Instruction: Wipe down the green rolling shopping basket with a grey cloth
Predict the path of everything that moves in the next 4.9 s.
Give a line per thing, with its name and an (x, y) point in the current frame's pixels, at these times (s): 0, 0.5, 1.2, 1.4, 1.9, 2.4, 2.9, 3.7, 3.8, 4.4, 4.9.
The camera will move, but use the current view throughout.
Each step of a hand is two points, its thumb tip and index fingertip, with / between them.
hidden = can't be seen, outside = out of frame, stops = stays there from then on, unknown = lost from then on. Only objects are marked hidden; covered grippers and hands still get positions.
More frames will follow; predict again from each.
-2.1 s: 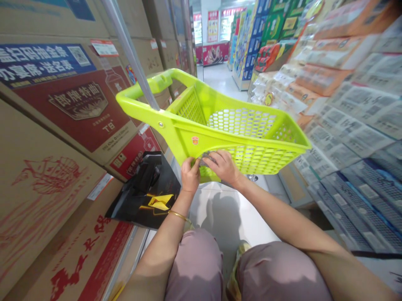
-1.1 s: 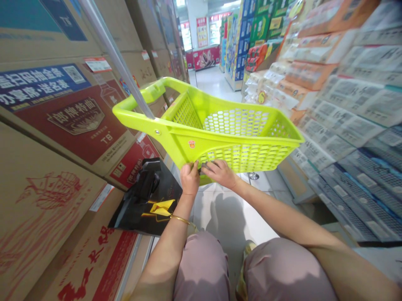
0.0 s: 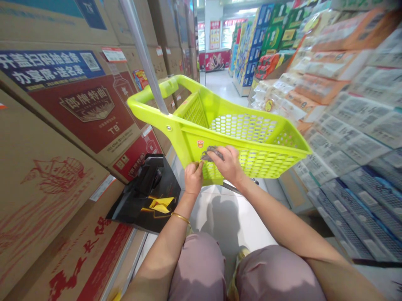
grey cloth: (212, 154) (212, 173) (220, 154) (217, 156) (217, 173) (218, 152) (217, 165) (219, 152) (217, 158) (217, 149) (213, 153)
left hand: (200, 168)/(204, 164) (200, 168)/(204, 162) (214, 164)/(215, 160) (211, 163)/(215, 163) (208, 162)/(214, 157) (210, 163)/(214, 159) (209, 163)/(214, 158) (208, 164)/(212, 163) (208, 164)/(212, 164) (208, 164)/(213, 161) (206, 164)/(212, 165)
right hand: (213, 160)/(207, 154) (213, 178)/(208, 176) (220, 161)/(215, 154) (219, 162)/(214, 157) (219, 176)/(215, 175) (219, 155)/(214, 151) (218, 172)/(213, 170) (222, 157)/(215, 153) (220, 162)/(213, 159) (219, 153)/(212, 150) (216, 159)/(209, 156)

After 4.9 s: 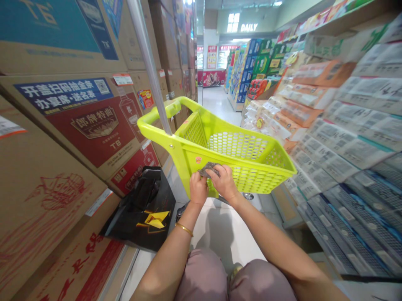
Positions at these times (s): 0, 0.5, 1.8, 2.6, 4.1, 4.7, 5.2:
grey cloth: (209, 170) (211, 165) (233, 155) (222, 157) (215, 159) (237, 167) (215, 159)
green rolling shopping basket: (219, 150) (219, 150) (221, 147) (220, 150) (214, 155) stops
left hand: (203, 179)/(208, 180) (205, 176)/(207, 175) (213, 151)/(215, 146) (208, 151)/(210, 149) (210, 155)/(208, 158) stops
right hand: (212, 175)/(205, 172) (214, 170)/(208, 165) (234, 159)/(233, 149) (228, 162)/(222, 150) (220, 164)/(217, 153) (244, 172)/(237, 158) (219, 162)/(214, 150)

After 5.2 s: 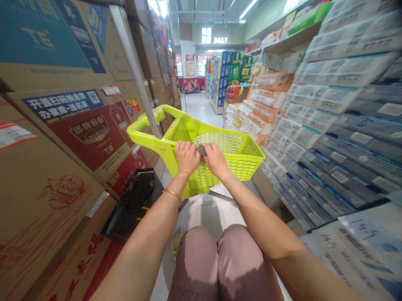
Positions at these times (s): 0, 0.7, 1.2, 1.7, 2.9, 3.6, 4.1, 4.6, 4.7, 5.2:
grey cloth: (201, 151) (218, 157) (220, 157) (216, 159) (221, 160) (213, 157) (234, 160) (214, 156) (215, 157) (230, 160)
green rolling shopping basket: (199, 149) (208, 150) (213, 150) (204, 150) stops
left hand: (197, 150)/(196, 153) (203, 148)/(201, 153) (211, 148)/(208, 151) (212, 155)/(211, 158) (212, 154)/(210, 158) (209, 156)/(210, 158) (212, 154)/(210, 158) stops
right hand: (204, 153)/(199, 144) (222, 158)/(218, 148) (225, 159)/(220, 149) (218, 161)/(214, 151) (225, 163)/(219, 153) (215, 160)/(210, 151) (237, 163)/(232, 153) (216, 160)/(212, 150) (220, 161)/(215, 151) (233, 162)/(228, 153)

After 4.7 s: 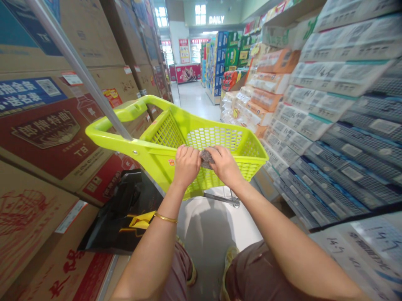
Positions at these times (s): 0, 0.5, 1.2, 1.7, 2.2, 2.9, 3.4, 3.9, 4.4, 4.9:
grey cloth: (206, 157) (224, 159) (223, 160) (230, 159) (228, 158) (247, 159) (225, 156) (238, 159) (229, 157) (237, 159)
left hand: (200, 155)/(199, 157) (201, 153)/(200, 158) (202, 155)/(200, 156) (202, 152)/(203, 154) (223, 157)/(222, 156) stops
right hand: (212, 162)/(205, 150) (227, 162)/(221, 151) (228, 163)/(222, 151) (233, 161)/(229, 150) (231, 160)/(226, 149) (252, 163)/(247, 152) (230, 159)/(225, 149) (244, 161)/(237, 151) (235, 158)/(230, 149) (243, 161)/(235, 150)

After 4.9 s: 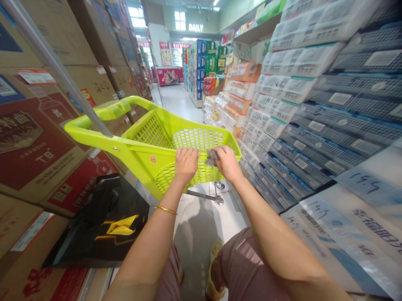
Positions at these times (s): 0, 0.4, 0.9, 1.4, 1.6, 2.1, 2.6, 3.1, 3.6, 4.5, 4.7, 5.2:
grey cloth: (212, 157) (214, 156) (220, 158) (218, 158) (214, 157) (230, 158) (213, 158) (229, 158) (219, 158) (219, 159) (215, 159) (215, 175)
left hand: (199, 155)/(198, 156) (205, 156)/(206, 152) (210, 156)/(210, 156) (211, 157)/(211, 155) (210, 157)/(210, 157) (212, 157)/(212, 155) (209, 157)/(210, 154) (207, 158)/(211, 152) (204, 172)/(207, 165) (205, 170)/(207, 163) stops
right hand: (218, 159)/(211, 149) (218, 158)/(213, 149) (227, 160)/(219, 150) (224, 159)/(218, 150) (219, 158)/(212, 149) (236, 162)/(230, 151) (218, 158)/(211, 150) (231, 159)/(228, 151) (221, 159)/(218, 150) (222, 164)/(216, 156) (217, 165)/(210, 160) (215, 178)/(209, 176)

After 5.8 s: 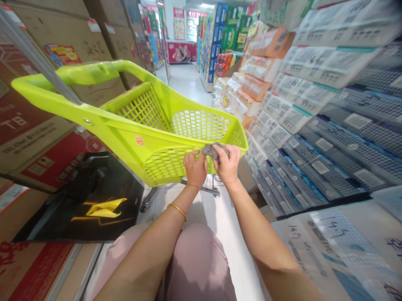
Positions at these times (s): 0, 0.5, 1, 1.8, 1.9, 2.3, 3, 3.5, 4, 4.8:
grey cloth: (212, 150) (212, 169) (214, 152) (215, 148) (214, 148) (208, 169) (211, 160) (213, 151) (207, 161) (208, 159)
left hand: (204, 158)/(205, 157) (204, 158)/(206, 154) (204, 159)/(204, 156) (205, 161)/(202, 161) (205, 161)/(202, 161) (203, 162)/(200, 163) (198, 163)/(202, 159) (208, 146)/(211, 135) (207, 145)/(209, 135) (206, 144)/(206, 135)
right hand: (213, 155)/(211, 147) (210, 172)/(206, 168) (216, 156)/(217, 145) (218, 154)/(219, 144) (216, 154)/(216, 144) (210, 172)/(208, 164) (213, 166)/(211, 158) (214, 155)/(216, 146) (209, 165)/(205, 160) (209, 162)/(206, 157)

